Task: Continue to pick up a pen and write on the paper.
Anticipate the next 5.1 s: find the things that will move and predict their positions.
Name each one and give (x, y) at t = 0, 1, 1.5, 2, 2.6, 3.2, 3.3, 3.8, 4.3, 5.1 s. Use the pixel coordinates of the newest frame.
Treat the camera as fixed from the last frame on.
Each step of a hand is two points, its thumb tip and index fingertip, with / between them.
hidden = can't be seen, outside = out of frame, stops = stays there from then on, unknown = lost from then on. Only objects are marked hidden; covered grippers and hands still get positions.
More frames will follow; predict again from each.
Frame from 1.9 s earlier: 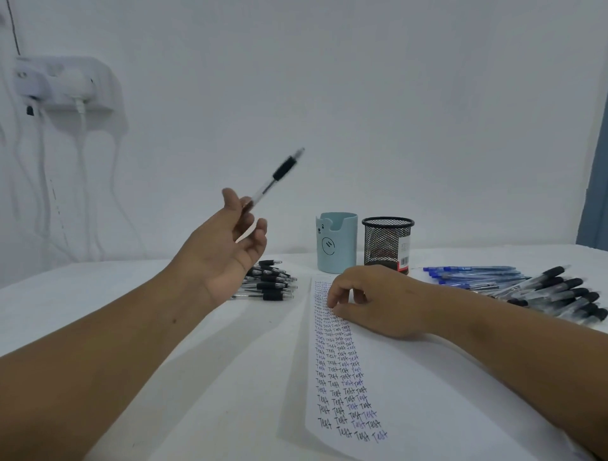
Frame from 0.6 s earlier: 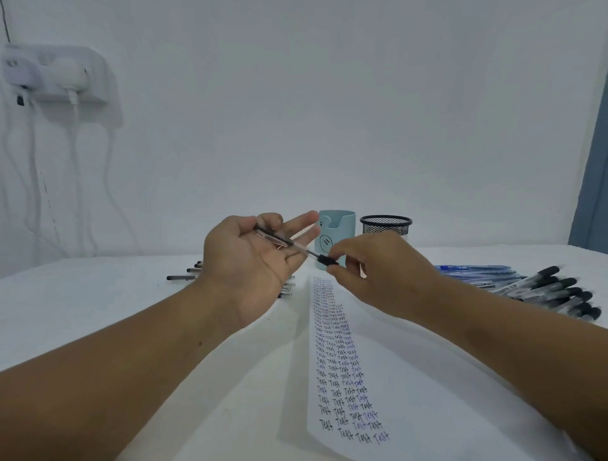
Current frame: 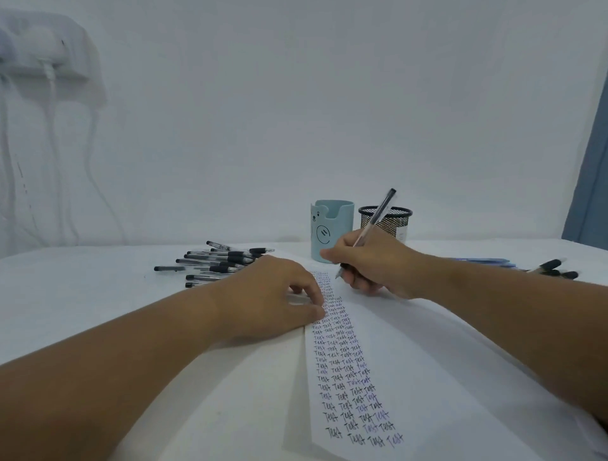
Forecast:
clear pen with black grip: (366, 231) (363, 243) (362, 244) (362, 244) (362, 243) (373, 217) (368, 220) (352, 232) (506, 255) hidden
left hand: (326, 309)/(323, 305) (325, 312)/(325, 307) (327, 312)/(326, 306) (325, 311)/(325, 306) (326, 313)/(326, 306) (326, 314)/(325, 307) (327, 314)/(325, 307) (343, 291)/(317, 311) (378, 323)/(348, 305) (332, 286)/(329, 279)
right hand: (321, 254)/(341, 264) (331, 278)/(350, 281) (333, 279)/(349, 281) (330, 279)/(352, 279) (331, 278)/(354, 280) (347, 211)/(365, 230) (347, 221)/(357, 229) (349, 235)/(353, 247) (516, 250)/(497, 252) (385, 266)/(373, 271)

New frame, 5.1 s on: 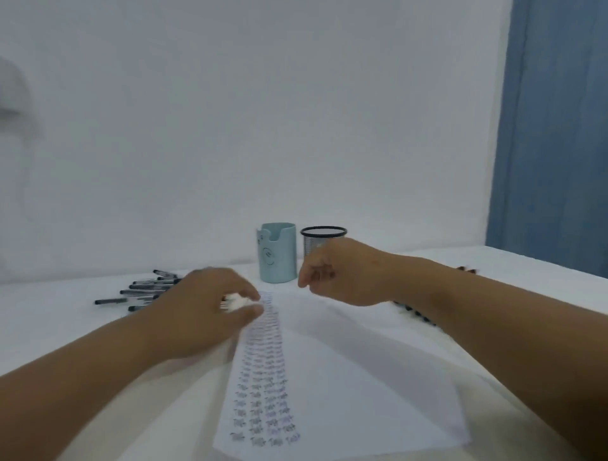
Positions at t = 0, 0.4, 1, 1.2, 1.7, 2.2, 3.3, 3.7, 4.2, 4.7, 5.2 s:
clear pen with black grip: hidden (175, 313) (187, 261) (167, 209) (162, 254) (178, 267) (292, 263) stops
left hand: (262, 307)/(261, 300) (157, 324)/(167, 316) (160, 259)/(166, 261) (113, 190)/(135, 209) (121, 220)/(131, 229) (140, 229)/(138, 247) (247, 325)/(253, 311) (253, 329)/(252, 315) (246, 327)/(253, 309) (251, 328)/(250, 315) (245, 328)/(254, 311)
right hand: (313, 283)/(301, 289) (252, 312)/(258, 314) (256, 315)/(254, 314) (257, 315)/(256, 315) (256, 315)/(254, 315) (254, 294)/(248, 289) (255, 288)/(277, 289) (265, 297)/(278, 296) stops

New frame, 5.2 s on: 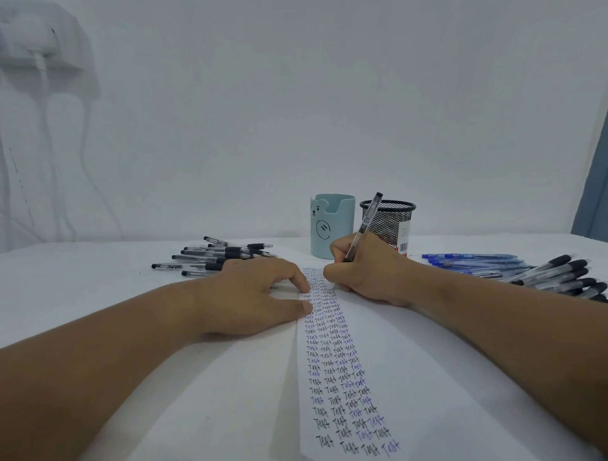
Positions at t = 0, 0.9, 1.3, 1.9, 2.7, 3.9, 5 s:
clear pen with black grip: (358, 238) (376, 223) (341, 233) (359, 246) (559, 281) hidden hidden
clear pen with black grip: hidden hidden hidden (216, 289) (216, 289) (216, 289) (226, 182)
left hand: (315, 305)/(317, 287) (315, 305)/(315, 287) (312, 301)/(309, 290) (335, 299)/(330, 287) (380, 345)/(369, 297) (216, 269)/(237, 272) (207, 151)/(217, 171)
right hand: (330, 272)/(346, 272) (335, 216)/(355, 252) (343, 232)/(342, 239) (360, 244)/(351, 245) (599, 290)/(570, 286) (326, 284)/(320, 289) (324, 293)/(319, 292)

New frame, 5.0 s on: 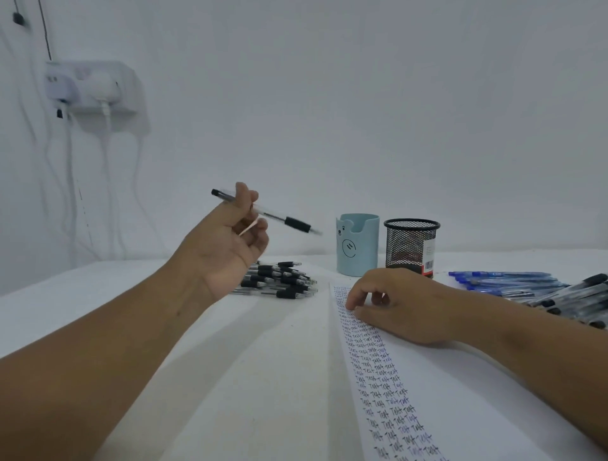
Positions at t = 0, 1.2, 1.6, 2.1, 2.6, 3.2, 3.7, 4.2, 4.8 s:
clear pen with black grip: (266, 213) (326, 255) (402, 250) (391, 259) (390, 260) (390, 261) (391, 259) (394, 256) (385, 240)
left hand: (247, 184)/(254, 200) (283, 235)/(313, 236) (350, 309)/(348, 305) (347, 315)/(347, 308) (345, 316)/(348, 311) (346, 318)/(349, 311) (345, 318)/(349, 310) (345, 319)/(348, 312) (358, 326)/(348, 307)
right hand: (351, 310)/(346, 309) (338, 268)/(350, 271) (357, 266)/(374, 274) (354, 290)/(377, 290) (353, 289)/(377, 292) (358, 291)/(379, 292) (359, 288)/(380, 292) (354, 277)/(380, 286) (381, 239)/(378, 260)

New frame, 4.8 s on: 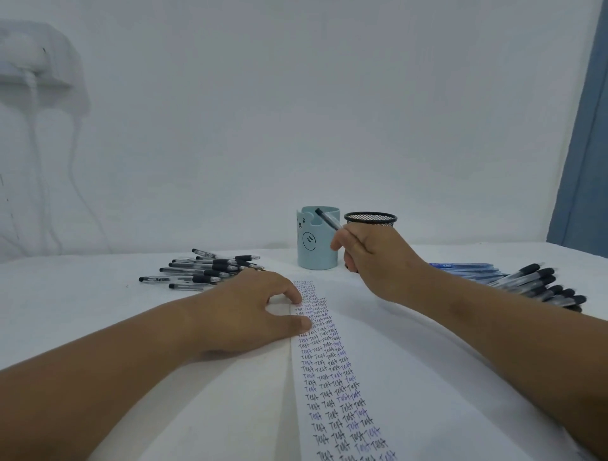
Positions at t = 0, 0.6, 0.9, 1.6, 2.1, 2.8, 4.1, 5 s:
clear pen with black grip: (340, 231) (476, 263) (524, 288) hidden hidden hidden hidden hidden
clear pen with black grip: hidden hidden hidden hidden (217, 285) (219, 277) (268, 248) (346, 248)
left hand: (313, 320)/(305, 300) (353, 326)/(348, 301) (357, 347)/(346, 299) (215, 278)/(242, 268) (204, 288)/(212, 286) (202, 263)/(210, 274) (222, 214)/(232, 221) (308, 315)/(308, 305)
right hand: (339, 231)/(335, 253) (481, 265)/(466, 264) (547, 291)/(520, 284) (332, 297)/(323, 291) (319, 296)/(322, 298) (320, 297)/(321, 299) (285, 275)/(302, 278) (318, 281)/(334, 279)

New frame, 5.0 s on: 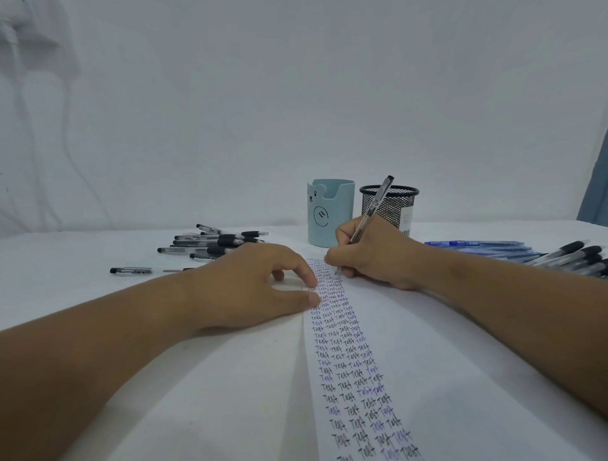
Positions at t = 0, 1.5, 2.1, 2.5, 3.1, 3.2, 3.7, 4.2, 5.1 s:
clear pen with black grip: (364, 222) (363, 223) (365, 220) (370, 181) (422, 207) (426, 219) (551, 267) hidden hidden
clear pen with black grip: (163, 271) (163, 271) (163, 271) (163, 271) (163, 271) (163, 271) (163, 271) (163, 271) (191, 240)
left hand: (323, 295)/(321, 285) (319, 298)/(320, 287) (319, 298)/(320, 288) (319, 296)/(319, 288) (338, 277)/(324, 291) (347, 275)/(338, 273) (368, 319)/(350, 291) (348, 289)/(343, 278) (200, 227)/(212, 218)
right hand: (331, 259)/(350, 257) (331, 257)/(354, 257) (329, 248)/(353, 250) (356, 176)/(358, 196) (426, 205)/(410, 233) (427, 220)/(413, 233) (565, 254)/(537, 249) (475, 225)/(443, 240) (317, 276)/(327, 280)

